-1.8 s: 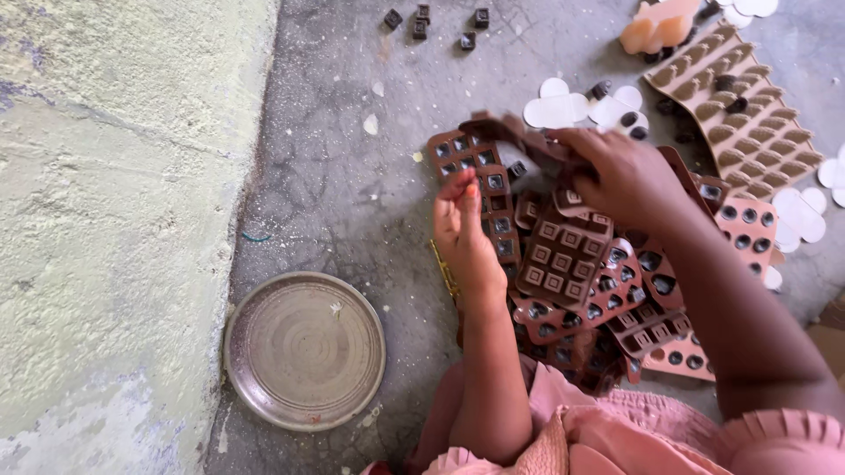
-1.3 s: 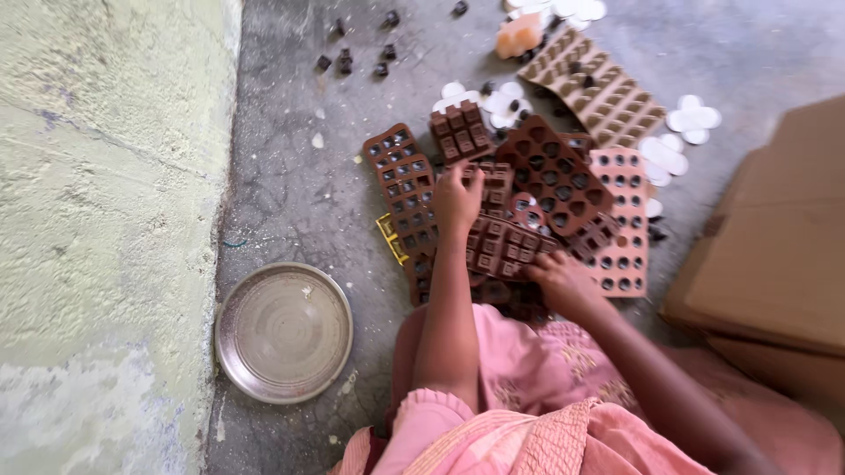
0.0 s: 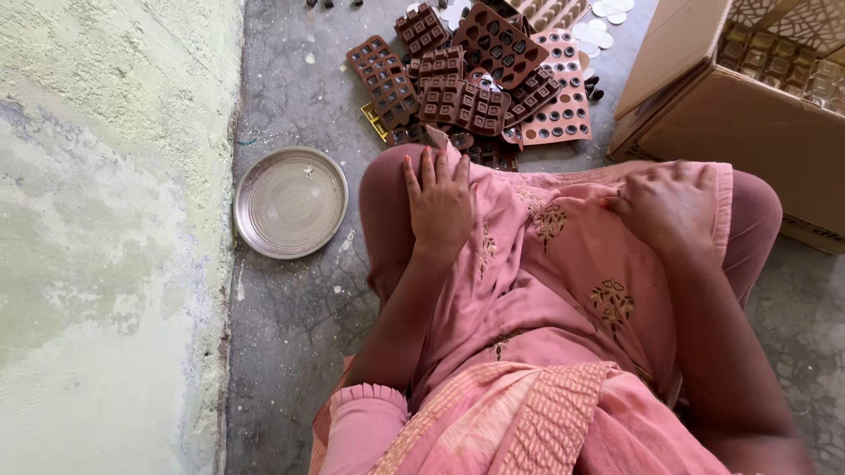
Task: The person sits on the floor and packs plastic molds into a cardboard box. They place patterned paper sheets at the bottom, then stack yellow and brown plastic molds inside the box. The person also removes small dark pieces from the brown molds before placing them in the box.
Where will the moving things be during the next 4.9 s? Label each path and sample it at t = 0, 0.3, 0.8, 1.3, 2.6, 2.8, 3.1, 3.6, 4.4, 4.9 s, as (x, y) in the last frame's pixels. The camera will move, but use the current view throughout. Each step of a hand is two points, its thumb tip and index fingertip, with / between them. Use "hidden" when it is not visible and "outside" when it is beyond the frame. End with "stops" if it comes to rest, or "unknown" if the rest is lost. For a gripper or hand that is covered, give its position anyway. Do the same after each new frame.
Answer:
brown square-cavity chocolate mold: (463, 104) (463, 104) (463, 104) (463, 104) (463, 104) (463, 104) (463, 104) (463, 104) (459, 115) (482, 88)
left hand: (470, 183)/(460, 155) (420, 190)/(424, 165) (392, 171)/(390, 152) (393, 145)/(370, 123) (445, 212)/(466, 193) (467, 271)/(478, 247) (483, 347)/(490, 318) (492, 280)/(507, 264) (484, 112)/(480, 111) (493, 98)/(481, 71)
right hand: (604, 199)/(628, 178) (582, 174)/(574, 165) (578, 147)/(613, 132) (601, 122)/(621, 105) (488, 105)/(491, 84) (488, 107)/(494, 92) (497, 100)/(509, 89) (500, 105)/(510, 95) (493, 123)/(493, 97) (500, 87)/(487, 66)

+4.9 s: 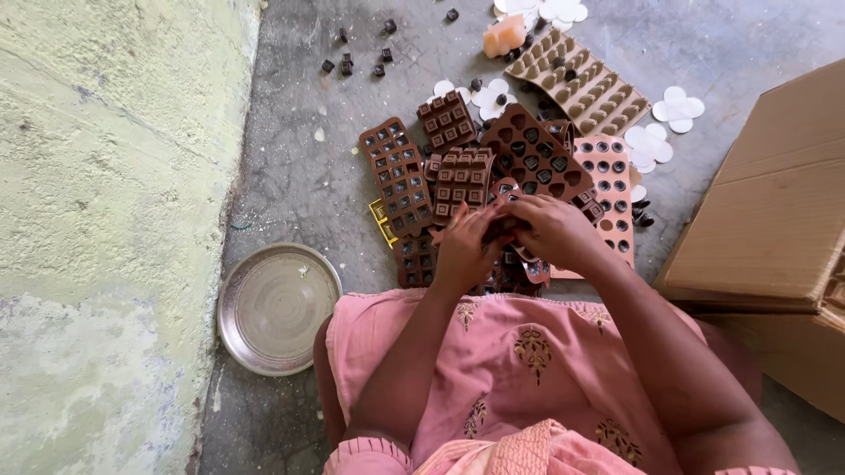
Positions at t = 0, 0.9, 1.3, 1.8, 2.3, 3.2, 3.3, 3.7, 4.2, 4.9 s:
brown square-cavity chocolate mold: (496, 224) (497, 226) (495, 223) (487, 228) (489, 224) (483, 213) (480, 214) (480, 227) (478, 227) (489, 217)
left hand: (508, 241)/(498, 207) (474, 213)/(473, 201) (504, 229)/(490, 226) (483, 215)/(471, 207) (490, 223)/(478, 214) (481, 219)/(462, 200) (479, 219)/(468, 203) (465, 222)/(464, 209) (467, 220)/(452, 220) (480, 225)/(473, 212)
right hand: (518, 232)/(506, 205) (508, 218)/(512, 202) (503, 214)/(520, 200) (501, 217)/(506, 205) (506, 212)/(509, 195) (508, 217)/(509, 204) (507, 220)/(505, 207) (502, 234)/(495, 212) (488, 237)/(501, 206) (499, 227)/(503, 203)

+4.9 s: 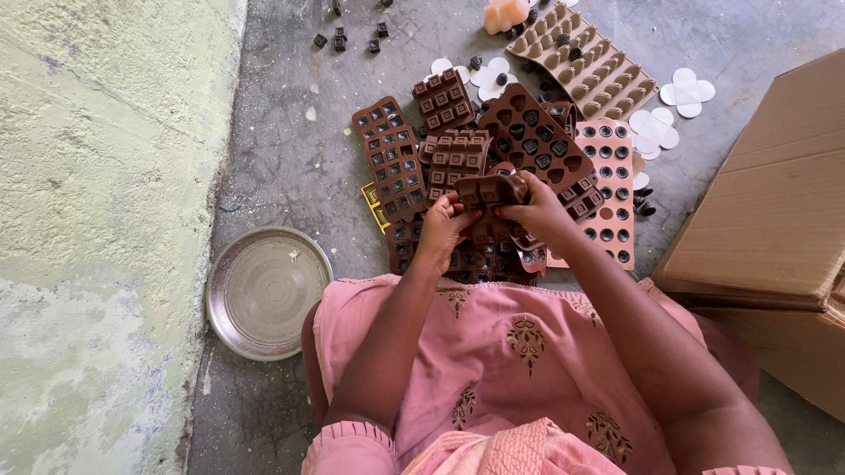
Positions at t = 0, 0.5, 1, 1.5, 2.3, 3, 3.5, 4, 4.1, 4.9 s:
left hand: (479, 211)/(472, 198) (480, 212)/(482, 203) (470, 210)/(478, 184) (454, 196)/(458, 175) (450, 202)/(446, 176) (449, 185)/(467, 194) (467, 196)/(476, 196) (489, 220)/(488, 200) (469, 203)/(472, 190) (485, 213)/(480, 191)
right hand: (499, 214)/(503, 188) (500, 200)/(502, 183) (512, 193)/(503, 177) (509, 193)/(499, 179) (517, 183)/(509, 174) (521, 179)/(511, 183) (518, 178)/(506, 187) (523, 174)/(521, 165) (513, 191)/(505, 177) (516, 192)/(512, 185)

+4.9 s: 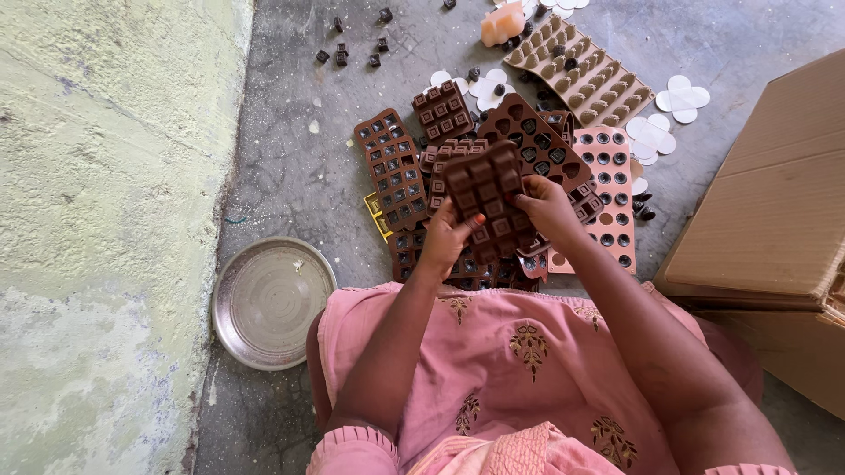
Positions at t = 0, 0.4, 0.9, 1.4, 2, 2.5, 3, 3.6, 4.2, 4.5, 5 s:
brown square-cavity chocolate mold: (490, 203) (490, 199) (493, 194) (469, 214) (491, 190) (493, 212) (478, 212) (485, 201) (485, 201) (491, 202) (492, 201)
left hand: (483, 218)/(477, 196) (485, 221)/(480, 199) (483, 220)/(484, 202) (467, 216)/(461, 206) (472, 211)/(468, 187) (460, 206)/(462, 184) (444, 199)/(440, 176) (446, 200)/(451, 186) (483, 218)/(484, 204) (487, 219)/(488, 206) (479, 212)/(482, 203)
right hand: (513, 197)/(509, 191) (500, 210)/(514, 192) (505, 206)/(516, 189) (479, 238)/(483, 216) (506, 197)/(504, 192) (497, 229)/(488, 209) (502, 213)/(498, 203) (513, 203)/(515, 172) (511, 200)/(508, 189) (513, 195)/(514, 184) (508, 199)/(511, 182)

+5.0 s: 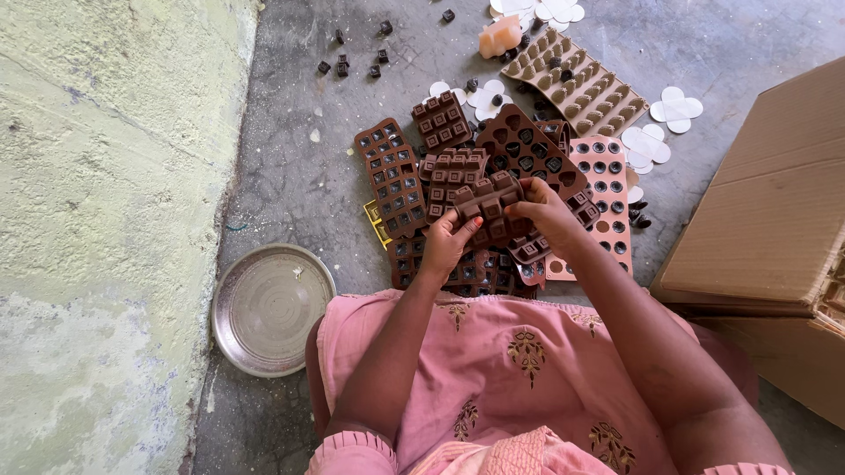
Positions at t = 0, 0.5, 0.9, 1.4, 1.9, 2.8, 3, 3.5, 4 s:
brown square-cavity chocolate mold: (491, 208) (492, 208) (495, 203) (479, 216) (483, 212) (467, 210) (477, 204) (478, 207) (472, 212)
left hand: (479, 219)/(481, 211) (482, 226)/(485, 215) (488, 228)/(488, 215) (466, 223)/(470, 206) (464, 220)/(469, 207) (460, 212)/(452, 198) (480, 223)/(472, 203) (481, 229)/(472, 207) (456, 222)/(452, 208)
right hand: (507, 206)/(510, 190) (501, 211)/(501, 196) (502, 210)/(507, 196) (500, 212)/(495, 206) (505, 206)/(497, 184) (497, 219)/(490, 210) (503, 216)/(503, 205) (510, 218)/(516, 199) (493, 227)/(495, 206)

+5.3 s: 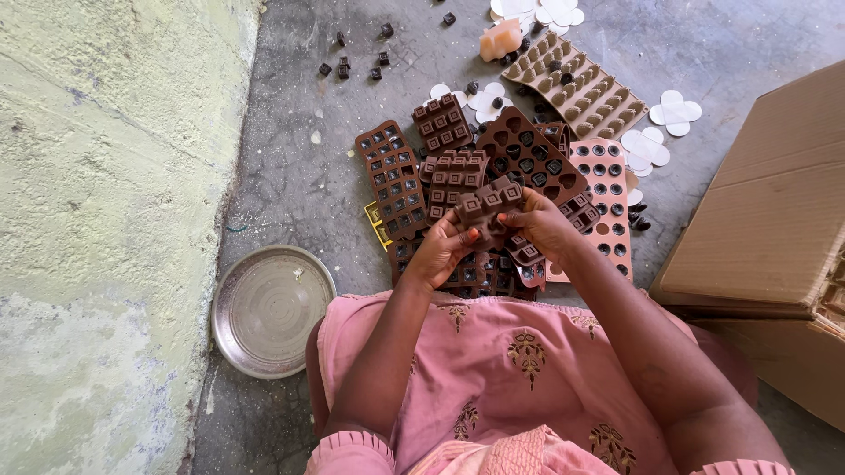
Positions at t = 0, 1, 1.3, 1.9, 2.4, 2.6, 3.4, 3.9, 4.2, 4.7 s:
brown square-cavity chocolate mold: (490, 211) (477, 220) (465, 220) (486, 230) (774, 233) outside outside (791, 172) (751, 173) (757, 175)
left hand: (476, 230)/(479, 210) (473, 229)/(491, 223) (427, 208)/(466, 199) (460, 218)/(474, 207) (605, 278)/(593, 235) (789, 377)/(834, 343) (776, 355)/(777, 338) (805, 314)/(782, 292) (825, 296)/(810, 273) (831, 295)/(816, 274)
right hand: (503, 214)/(499, 198) (478, 284)/(477, 267) (510, 226)/(514, 209) (494, 224)/(498, 202) (799, 251)/(816, 229) outside outside (821, 180)/(819, 177) (761, 189)/(793, 179) (713, 202)/(737, 169)

